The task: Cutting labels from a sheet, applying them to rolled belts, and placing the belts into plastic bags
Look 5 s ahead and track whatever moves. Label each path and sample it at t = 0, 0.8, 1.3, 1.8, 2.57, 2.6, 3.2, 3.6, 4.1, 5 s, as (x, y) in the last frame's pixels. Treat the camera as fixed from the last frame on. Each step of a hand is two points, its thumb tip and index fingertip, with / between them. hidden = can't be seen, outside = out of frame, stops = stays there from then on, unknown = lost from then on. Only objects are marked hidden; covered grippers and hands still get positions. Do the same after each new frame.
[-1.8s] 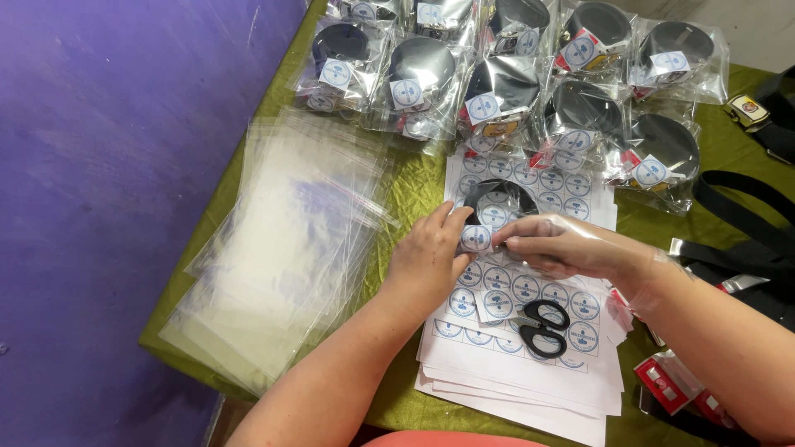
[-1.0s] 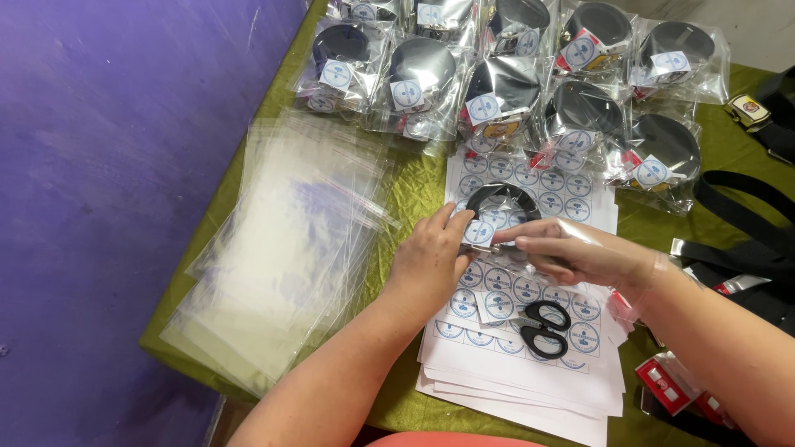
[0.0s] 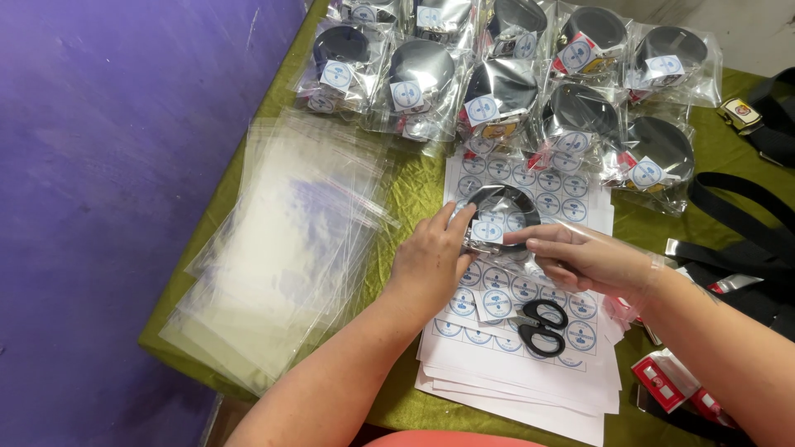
coiled black belt in clear plastic bag: (503, 222) (500, 221) (502, 220) (499, 219) (501, 220) (501, 220) (499, 233) (504, 227) (501, 236) (505, 262)
small white label with blue logo: (488, 230) (483, 225) (488, 226) (477, 229) hidden hidden hidden hidden (472, 262) (524, 314)
left hand: (468, 254)/(468, 209) (464, 255)/(474, 219) (467, 255)/(475, 215) (467, 253)/(473, 221) (461, 254)/(464, 209) (461, 253)/(464, 212) (468, 238)/(460, 213) (476, 188)/(468, 186) (477, 187)/(465, 191) (469, 220)/(471, 220)
right hand: (532, 243)/(505, 239) (521, 242)/(492, 230) (504, 239)/(479, 230) (510, 240)/(482, 233) (503, 237)/(474, 228) (505, 237)/(475, 228) (725, 248)/(733, 237) (569, 290)/(561, 282) (547, 260)/(544, 263) (579, 238)/(573, 242)

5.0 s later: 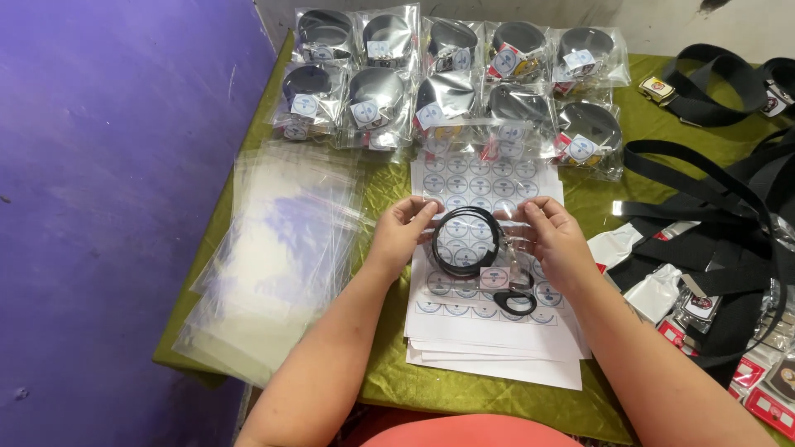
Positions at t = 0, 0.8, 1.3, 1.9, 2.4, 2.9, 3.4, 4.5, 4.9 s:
coiled black belt in clear plastic bag: (471, 236) (469, 236) (468, 223) (484, 239) (500, 207) (463, 199) (483, 217) (479, 211) (575, 119)
small white label with blue logo: (494, 278) (492, 275) (501, 266) (514, 254) (505, 250) (452, 238) (462, 244) (456, 232) (543, 141)
left hand: (434, 204)/(437, 206) (425, 195)/(425, 206) (421, 198)/(416, 212) (434, 210)/(417, 201) (466, 229)/(464, 201) (419, 191)/(432, 182) (438, 202)/(430, 199) (445, 208)/(440, 206) (431, 202)/(435, 201)
right hand: (527, 204)/(524, 209) (532, 205)/(543, 191) (542, 205)/(540, 197) (567, 204)/(559, 206) (595, 203)/(588, 203) (547, 217)/(528, 202) (516, 218)/(511, 211) (503, 225)/(496, 212) (607, 146)/(616, 124)

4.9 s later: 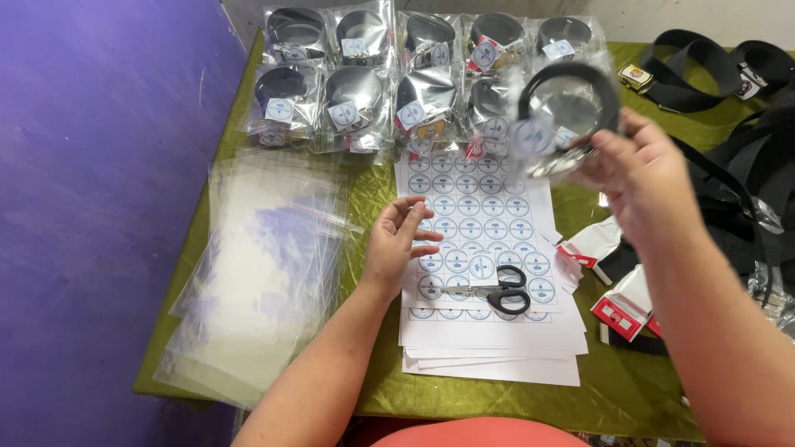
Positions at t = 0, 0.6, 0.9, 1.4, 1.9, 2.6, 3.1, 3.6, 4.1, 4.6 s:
small white label with blue logo: (532, 137) (559, 120) (559, 117) stops
black belt with silver buckle and tip: (733, 186) (733, 186) (733, 186) (733, 186) (733, 186) (733, 186) (733, 186) (733, 186) (747, 158) (752, 148)
left hand: (420, 205)/(425, 203) (420, 209)/(423, 204) (420, 210)/(423, 205) (424, 213)/(426, 206) (435, 218)/(434, 212) (445, 228)/(447, 222) stops
right hand: (598, 140)/(604, 117) (601, 120)/(609, 119) (602, 115)/(609, 109) (582, 105)/(599, 72) (566, 105)/(575, 84) (665, 112)/(670, 77) (629, 252)/(602, 217) (655, 217)/(644, 177) unknown

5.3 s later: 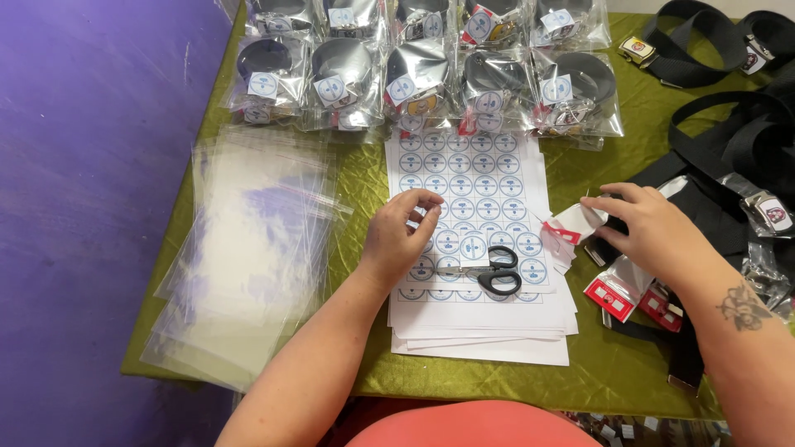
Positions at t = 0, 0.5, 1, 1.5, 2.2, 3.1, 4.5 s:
black belt with red-tagged wrapped buckle: (594, 214) (547, 209) (475, 206) (491, 192) (483, 208) (481, 205) (388, 190)
left hand: (435, 211)/(441, 205) (466, 232)/(452, 183) (434, 201)/(432, 188) (428, 198)/(426, 178) (445, 220)/(446, 213) (465, 222)/(459, 221) (469, 224)/(457, 217)
right hand: (602, 231)/(588, 202) (558, 211)/(551, 200) (514, 217)/(512, 210) (519, 213)/(511, 207) (514, 221)/(514, 209) (496, 231)/(497, 217) (508, 232)/(509, 218)

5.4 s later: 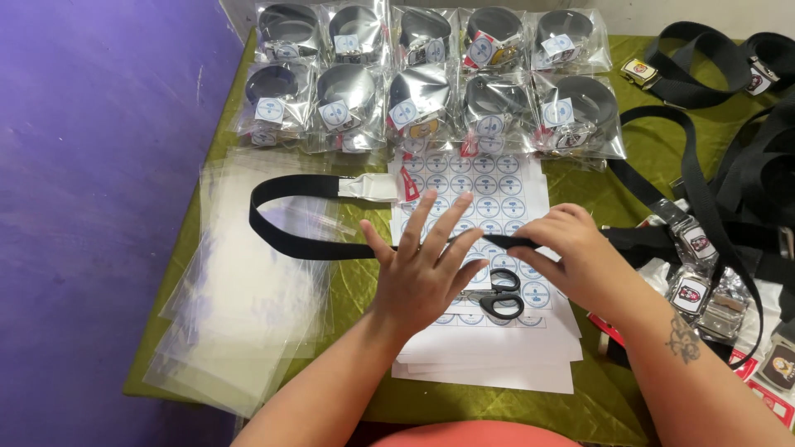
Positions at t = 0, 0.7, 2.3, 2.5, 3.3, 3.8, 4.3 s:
black belt with red-tagged wrapped buckle: (360, 246) (338, 249) (355, 264) (358, 264) (364, 255) stops
black belt with silver buckle and tip: (665, 178) (665, 178) (747, 158) (752, 185) stops
left hand: (485, 252)/(470, 240) (442, 237)/(442, 235) (472, 281)/(479, 276) (457, 289)/(486, 274) (439, 258)/(451, 252) (436, 251)/(439, 247) (427, 259)/(433, 247)
right hand: (513, 254)/(516, 245) (521, 254)/(521, 242) (665, 174)/(688, 146) (546, 201)/(561, 187) (539, 191)/(531, 187) (499, 209)/(499, 192) (547, 191)/(542, 172)

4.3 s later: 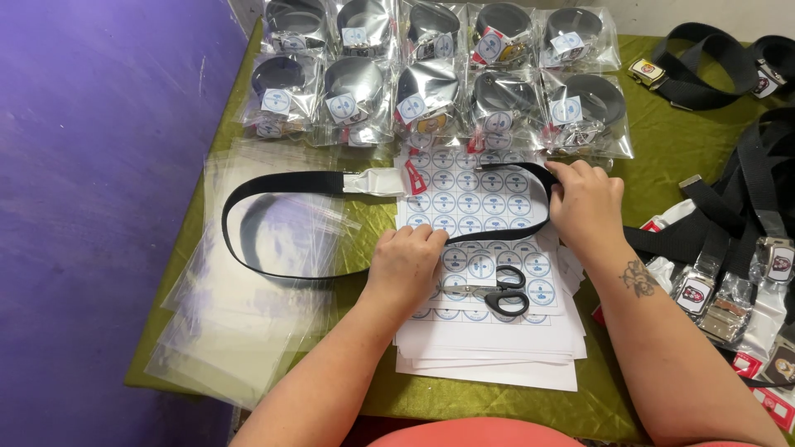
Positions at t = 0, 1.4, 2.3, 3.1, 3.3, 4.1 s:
black belt with red-tagged wrapped buckle: (373, 246) (372, 245) (360, 229) (378, 229) (380, 229) (379, 241)
left hand: (433, 255)/(439, 243) (448, 259)/(445, 239) (408, 232)/(420, 236) (418, 246)/(435, 250) (416, 245)/(432, 244) (457, 245)/(457, 211)
right hand: (554, 190)/(550, 170) (506, 216)/(503, 194) (506, 216)/(511, 221) (526, 209)/(519, 188) (524, 210)/(506, 191) (493, 213)/(483, 191)

